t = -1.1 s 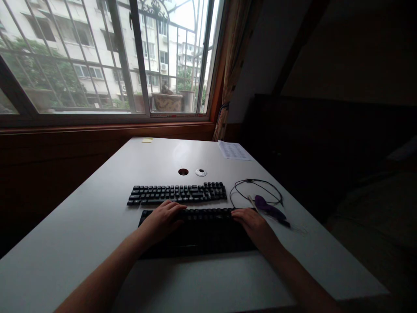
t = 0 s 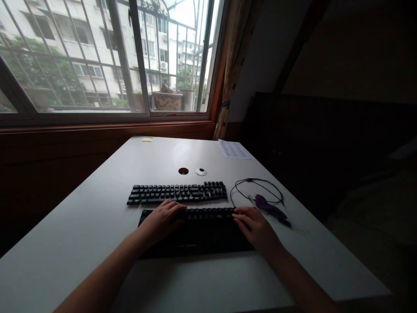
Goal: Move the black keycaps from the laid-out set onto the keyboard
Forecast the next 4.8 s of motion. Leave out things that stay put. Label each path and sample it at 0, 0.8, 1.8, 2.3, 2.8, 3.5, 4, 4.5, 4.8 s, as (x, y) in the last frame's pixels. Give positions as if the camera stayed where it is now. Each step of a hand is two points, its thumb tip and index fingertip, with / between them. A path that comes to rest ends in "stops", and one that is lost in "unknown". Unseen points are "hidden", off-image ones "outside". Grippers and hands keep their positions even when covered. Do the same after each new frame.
right hand: (238, 220)/(232, 217) (241, 231)/(234, 219) stops

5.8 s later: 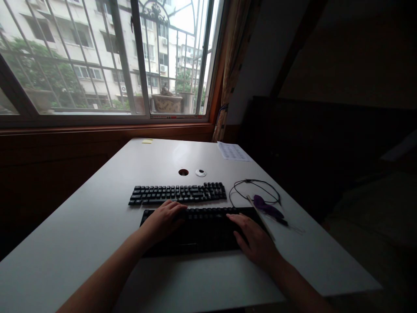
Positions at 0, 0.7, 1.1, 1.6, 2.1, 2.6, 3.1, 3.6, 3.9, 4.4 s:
black keycap: (205, 184) (205, 184) (205, 184) (202, 180) (203, 178) (239, 203) (235, 211) stops
right hand: (237, 233)/(229, 218) (213, 190)/(209, 185) (208, 186)/(204, 183) (205, 179)/(201, 176) (204, 179)/(201, 176) (241, 205)/(240, 200) (238, 215)/(236, 212) (239, 214)/(236, 211) (238, 215)/(235, 212) (239, 217)/(234, 216)

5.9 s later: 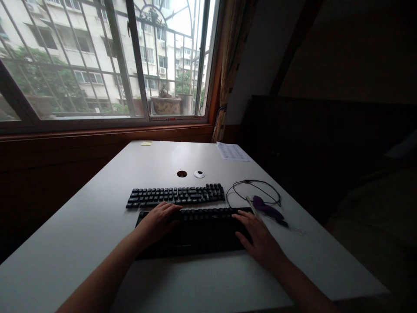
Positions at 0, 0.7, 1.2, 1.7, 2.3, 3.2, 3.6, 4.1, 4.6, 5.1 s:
left hand: (176, 221)/(182, 210) (176, 221)/(183, 210) (176, 221)/(182, 210) (176, 221)/(183, 210) (176, 221)/(183, 210) (170, 220)/(178, 209) (165, 221)/(173, 210) stops

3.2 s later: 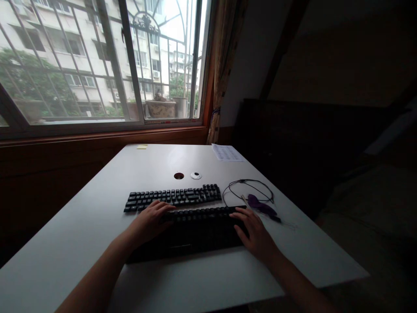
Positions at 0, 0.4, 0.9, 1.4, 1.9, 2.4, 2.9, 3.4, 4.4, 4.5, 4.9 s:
black keycap: hidden (205, 186) (205, 186) (205, 186) (202, 183) (201, 183) (223, 196) (234, 210) (233, 211) (233, 211) hidden
right hand: (238, 226)/(233, 215) (238, 226)/(234, 215) (239, 222)/(235, 214) (211, 187)/(207, 184) (206, 184)/(202, 182) (202, 183)/(199, 180) (226, 196)/(224, 195) (238, 214)/(235, 213) (242, 228)/(235, 214) stops

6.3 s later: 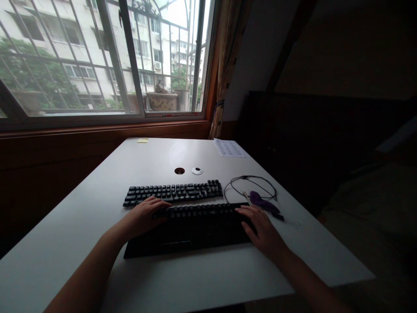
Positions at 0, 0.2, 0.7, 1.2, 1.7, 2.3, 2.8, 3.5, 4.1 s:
black keycap: hidden hidden (209, 181) (209, 181) (209, 181) (209, 181) (208, 178) (207, 179) (227, 193)
right hand: (245, 224)/(238, 212) (243, 227)/(235, 214) (241, 229)/(231, 214) (233, 202)/(225, 196) (214, 182)/(210, 181) (213, 175)/(209, 176) (209, 178)/(207, 177) (206, 178)/(205, 178) (231, 192)/(229, 193)

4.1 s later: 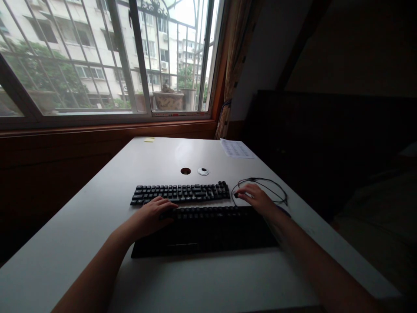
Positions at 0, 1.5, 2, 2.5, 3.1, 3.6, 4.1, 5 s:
black keycap: (236, 196) (255, 211) (250, 211) (250, 211) hidden hidden hidden hidden
right hand: (239, 195)/(237, 195) (258, 216)/(253, 208) (255, 228)/(250, 213) (255, 228)/(253, 212) (254, 230)/(248, 214) (255, 230)/(247, 214) (255, 230)/(247, 215) (254, 230)/(245, 217)

